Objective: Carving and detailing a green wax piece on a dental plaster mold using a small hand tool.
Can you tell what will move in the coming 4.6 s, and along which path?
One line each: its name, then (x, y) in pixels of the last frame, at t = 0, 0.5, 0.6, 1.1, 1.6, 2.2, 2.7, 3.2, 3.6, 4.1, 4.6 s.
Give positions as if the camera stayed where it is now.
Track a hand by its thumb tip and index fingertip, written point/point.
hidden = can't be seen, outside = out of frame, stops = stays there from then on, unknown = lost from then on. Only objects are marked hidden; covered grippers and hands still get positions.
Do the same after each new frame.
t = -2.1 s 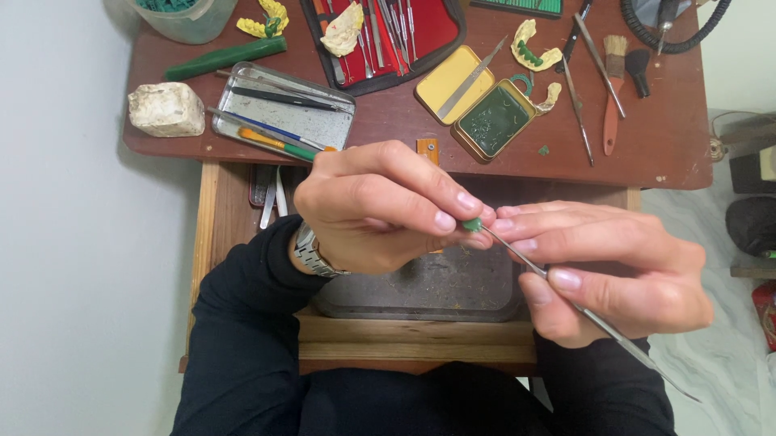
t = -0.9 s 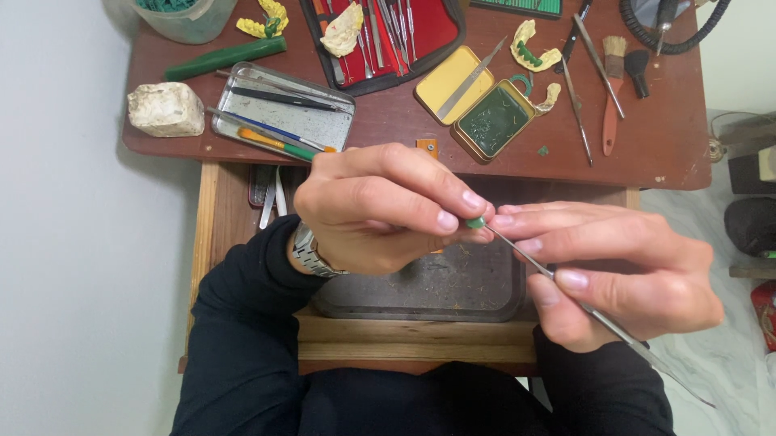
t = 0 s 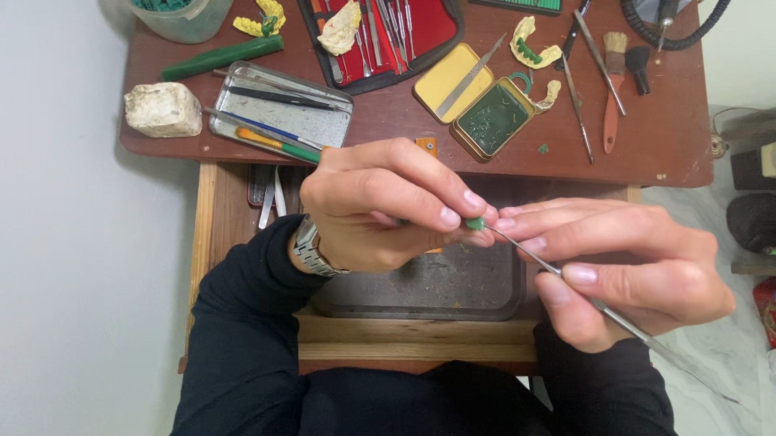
small green wax piece: (475, 224) (475, 219) (473, 219) (471, 220) (468, 224) (465, 225) (458, 224) (462, 229) stops
double-ended metal carving tool: (610, 312) (611, 314) (607, 313) (601, 314) (595, 316) (585, 317) (571, 314) (578, 316) (581, 317) (580, 318) (591, 315)
left hand: (476, 242)/(450, 226) (479, 241)/(450, 221) (478, 242)/(448, 219) (475, 242)/(445, 222) (473, 244)/(440, 228) (467, 243)/(433, 227) (458, 236)/(434, 233) (452, 237)/(442, 240) stops
right hand: (540, 283)/(590, 276) (537, 279)/(584, 276) (532, 284)/(576, 273) (531, 289)/(575, 279) (527, 290)/(570, 280) (519, 287)/(563, 285) (512, 285)/(555, 283) (517, 284)/(562, 286) (520, 286)/(562, 287) (516, 272)/(564, 288) (523, 290)/(563, 287)

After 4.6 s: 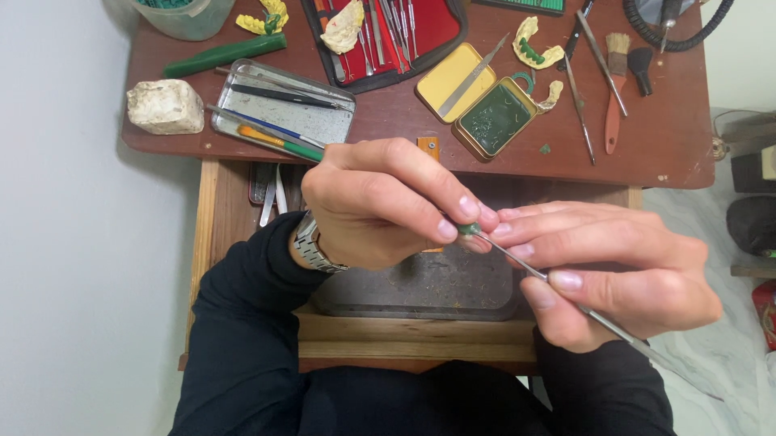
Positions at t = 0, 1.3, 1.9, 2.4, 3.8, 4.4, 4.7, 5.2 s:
double-ended metal carving tool: (597, 315) (596, 317) (606, 320) (604, 318) (599, 320) (619, 319) stops
left hand: (461, 238)/(447, 240) (462, 240)/(449, 242) (470, 227)/(461, 231) (472, 226)/(457, 224) (474, 249)/(444, 224) (472, 239)/(451, 232) (478, 240)/(455, 228) (482, 240)/(452, 224)
right hand: (527, 288)/(568, 286) (525, 295)/(570, 291) (534, 287)/(579, 289) (534, 290)/(580, 289) (525, 291)/(574, 283) (533, 282)/(586, 281) (534, 284)/(585, 283) (543, 285)/(591, 279)

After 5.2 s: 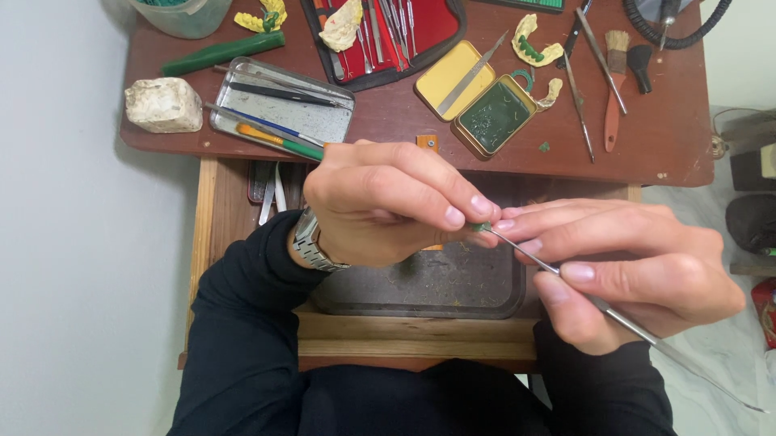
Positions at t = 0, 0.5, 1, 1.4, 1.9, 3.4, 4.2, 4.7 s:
double-ended metal carving tool: (621, 317) (622, 316) (630, 315) (628, 317) (631, 315) (633, 310) (639, 318) (635, 328)

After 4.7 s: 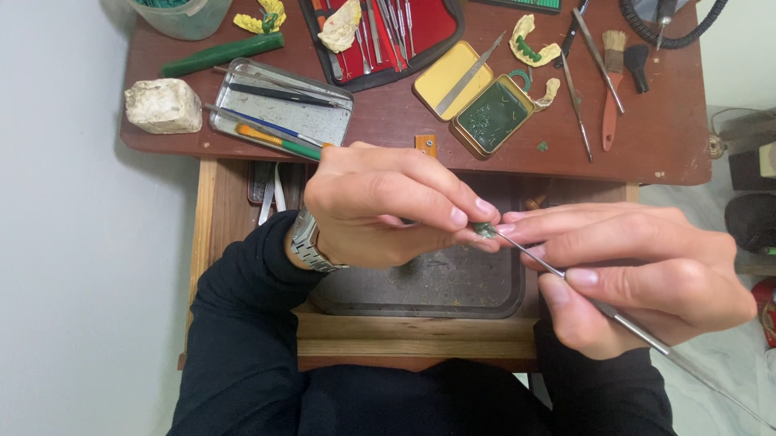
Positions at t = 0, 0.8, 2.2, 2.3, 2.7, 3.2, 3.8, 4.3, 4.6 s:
small green wax piece: (484, 229) (488, 233) (484, 242) stops
double-ended metal carving tool: (633, 327) (613, 331) (603, 330) (604, 330) (601, 329) (602, 329) (600, 330) stops
left hand: (477, 239)/(457, 223) (478, 245)/(470, 226) (479, 246)/(474, 233) (479, 243)/(473, 233) (474, 248)/(473, 239) stops
right hand: (540, 283)/(585, 281) (551, 308)/(599, 303) (541, 309)/(586, 302) (544, 306)/(586, 302) (539, 303)/(582, 299) (547, 310)/(587, 301) (540, 303)/(584, 299) (538, 301)/(578, 297) (538, 304)/(576, 297)

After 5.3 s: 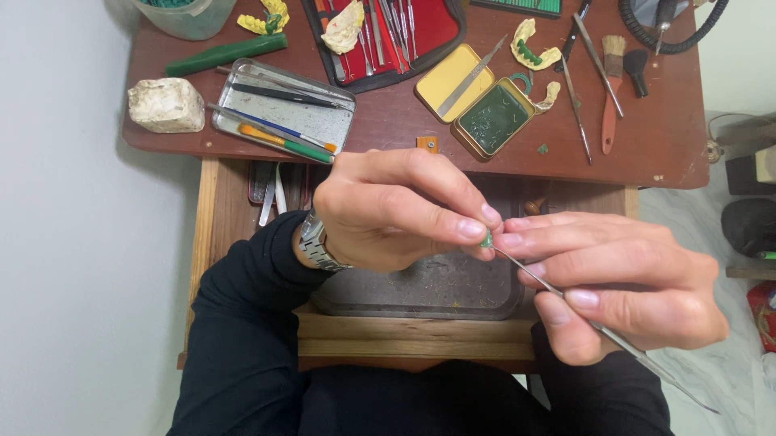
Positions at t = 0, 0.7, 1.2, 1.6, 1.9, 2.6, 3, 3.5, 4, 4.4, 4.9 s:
small green wax piece: (486, 240) (486, 239) (484, 237) (482, 238) (481, 237) (480, 236) (487, 234) (487, 224) stops
left hand: (479, 248)/(473, 235) (478, 246)/(472, 233) (477, 248)/(472, 235) (478, 245)/(471, 235) (475, 246)/(468, 233) (474, 248)/(468, 231) (479, 245)/(471, 227) (483, 232)/(477, 216) (482, 240)/(473, 222) stops
right hand: (542, 301)/(580, 297) (537, 297)/(581, 297) (535, 297)/(582, 293) (530, 304)/(578, 297) (523, 303)/(569, 296) (525, 292)/(576, 296) (535, 303)/(580, 299) (530, 287)/(580, 290) stops

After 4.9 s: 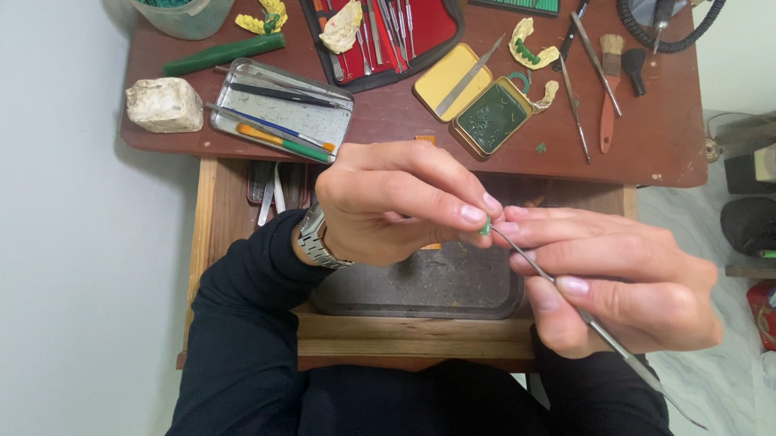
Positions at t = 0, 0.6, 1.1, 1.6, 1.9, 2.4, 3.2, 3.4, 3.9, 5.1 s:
double-ended metal carving tool: (598, 327) (605, 328) (616, 330) (605, 328) (607, 330) (609, 332) (603, 334) (602, 334) (605, 334) (593, 333)
right hand: (526, 283)/(576, 290) (533, 286)/(584, 289) (547, 293)/(603, 291) (528, 283)/(578, 286) (530, 285)/(576, 288) (540, 290)/(586, 297) (533, 289)/(586, 294) (531, 291)/(583, 296) (531, 286)/(586, 294) (522, 285)/(577, 293)

